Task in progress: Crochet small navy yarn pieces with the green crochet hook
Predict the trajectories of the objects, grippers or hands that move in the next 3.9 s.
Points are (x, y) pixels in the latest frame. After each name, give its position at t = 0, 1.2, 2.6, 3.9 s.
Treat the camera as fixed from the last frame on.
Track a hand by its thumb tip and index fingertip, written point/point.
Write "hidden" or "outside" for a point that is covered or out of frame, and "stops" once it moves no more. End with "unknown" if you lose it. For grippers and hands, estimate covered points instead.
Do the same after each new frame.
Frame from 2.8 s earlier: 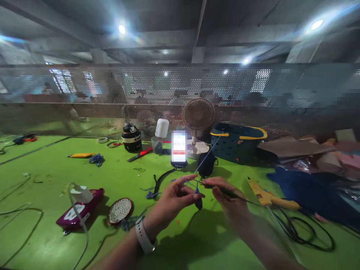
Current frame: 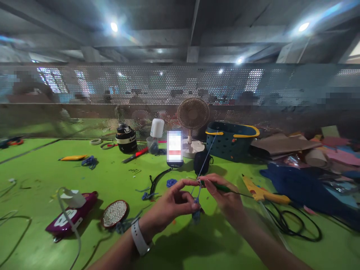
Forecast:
green crochet hook: (223, 188) (228, 171) (217, 188) (215, 192)
small blue crocheted yarn strip: (196, 211) (194, 201) (194, 208) (193, 209)
left hand: (200, 208)/(198, 185) (196, 194)/(196, 186) (200, 202)/(197, 192) (201, 201)/(198, 201)
right hand: (205, 181)/(200, 181) (232, 160)/(224, 168) (198, 185)/(200, 192) (197, 189)/(199, 196)

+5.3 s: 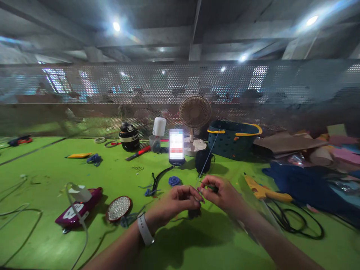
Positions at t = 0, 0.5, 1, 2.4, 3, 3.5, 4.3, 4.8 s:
green crochet hook: (214, 188) (213, 179) (206, 191) (214, 182) (216, 183) (211, 180) (213, 185) (216, 184)
small blue crocheted yarn strip: (195, 208) (195, 203) (191, 186) (198, 186) (194, 182) (195, 186) (191, 182) (197, 188)
left hand: (202, 203)/(200, 199) (201, 197)/(202, 198) (189, 177)/(190, 176) (195, 183)/(194, 185) (188, 177)/(189, 175) (192, 183)/(193, 180) (187, 177)/(185, 171) (192, 182)/(192, 183)
right hand: (200, 189)/(202, 192) (200, 187)/(199, 186) (188, 193)/(192, 199) (202, 176)/(204, 191) (200, 179)/(199, 185) (197, 182)/(199, 193) (193, 185)/(196, 194) (200, 190)/(205, 197)

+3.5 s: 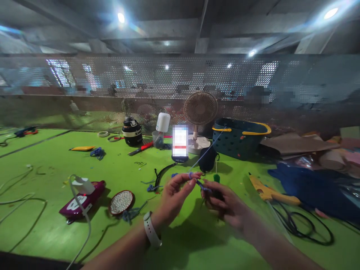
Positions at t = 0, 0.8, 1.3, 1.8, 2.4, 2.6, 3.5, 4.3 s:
green crochet hook: (217, 178) (218, 184) (221, 183) (219, 187) (220, 181) (213, 187) (211, 188) (223, 181)
small blue crocheted yarn strip: (200, 184) (195, 180) (201, 186) (200, 191) (202, 193) (202, 198) (200, 196) (203, 184)
left hand: (196, 181)/(198, 178) (191, 175)/(189, 168) (197, 180)/(196, 181) (200, 184)/(196, 185) (203, 192)/(200, 176) (204, 197)/(203, 181) (203, 202)/(199, 171) (199, 181)/(203, 192)
right hand: (202, 181)/(203, 192) (197, 183)/(200, 193) (204, 188)/(210, 196) (202, 198)/(209, 199) (202, 182)/(206, 187) (197, 188)/(202, 191) (195, 190)/(203, 197) (208, 173)/(212, 186)

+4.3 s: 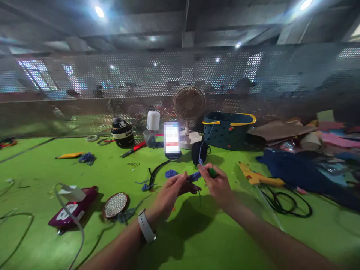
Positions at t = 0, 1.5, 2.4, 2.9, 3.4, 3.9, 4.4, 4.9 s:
left hand: (190, 174)/(195, 185) (194, 182)/(193, 183) (193, 179)/(192, 189) (191, 177)/(192, 188) (188, 176)/(191, 186) (185, 173)/(190, 180) (190, 179)/(190, 184) (187, 174)/(188, 179)
right hand: (198, 166)/(203, 178) (194, 170)/(200, 179) (195, 182)/(198, 185) (195, 180)/(198, 185) (198, 176)/(196, 176) (197, 173)/(201, 178) (196, 178)/(198, 183) (197, 175)/(199, 181)

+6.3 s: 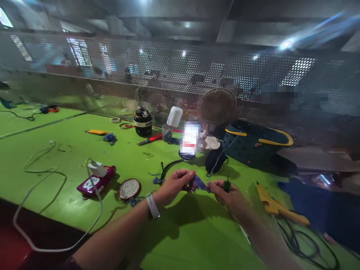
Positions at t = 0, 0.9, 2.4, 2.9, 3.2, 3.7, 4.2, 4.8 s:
green crochet hook: (227, 186) (204, 205) stops
small blue crocheted yarn strip: (200, 184) (200, 170) (202, 183) (192, 171) (192, 179) (195, 180) (198, 180) (203, 185)
white thread snips: (245, 234) (245, 234) (245, 234) (245, 234) (244, 239) (235, 217) (219, 206) (220, 204)
left hand: (198, 172)/(195, 182) (194, 172)/(192, 170) (204, 186)/(201, 182) (197, 175)/(194, 171) (199, 177)/(196, 173) (202, 179)/(199, 174) (203, 181)/(201, 177) (206, 186)/(204, 182)
right hand: (207, 184)/(209, 192) (208, 186)/(203, 179) (235, 171)/(229, 173) (248, 217)/(238, 212) (250, 229)/(242, 239) (220, 198)/(221, 202) (215, 187)/(203, 194) (215, 188)/(209, 197)

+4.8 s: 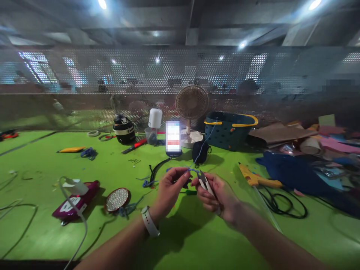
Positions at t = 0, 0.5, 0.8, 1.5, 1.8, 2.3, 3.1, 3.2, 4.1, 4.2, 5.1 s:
small blue crocheted yarn strip: (188, 174) (190, 176) (192, 177) (192, 178) (192, 178) (188, 174) (191, 176) (193, 178) (201, 196) (201, 199) (192, 185)
white thread snips: (206, 187) (209, 185) (209, 185) (211, 186) (212, 187) (211, 187) (212, 187) (212, 185) (222, 180) (214, 186) (213, 180)
left hand: (191, 174)/(189, 171) (193, 176)/(191, 173) (194, 178)/(192, 175) (195, 180)/(194, 177) (194, 180)/(193, 176) (190, 174)/(189, 171) (193, 178)/(191, 174) (194, 180)/(193, 176) (198, 194)/(198, 191) (200, 199)/(199, 197) (198, 183)/(195, 178)
right hand: (200, 174)/(195, 184) (203, 169)/(199, 179) (204, 168)/(201, 180) (204, 169)/(204, 179) (203, 169)/(204, 179) (203, 172)/(202, 181) (204, 170)/(203, 180) (206, 169)/(205, 180) (222, 162)/(204, 170) (212, 171)/(201, 182) (201, 173)/(204, 182)

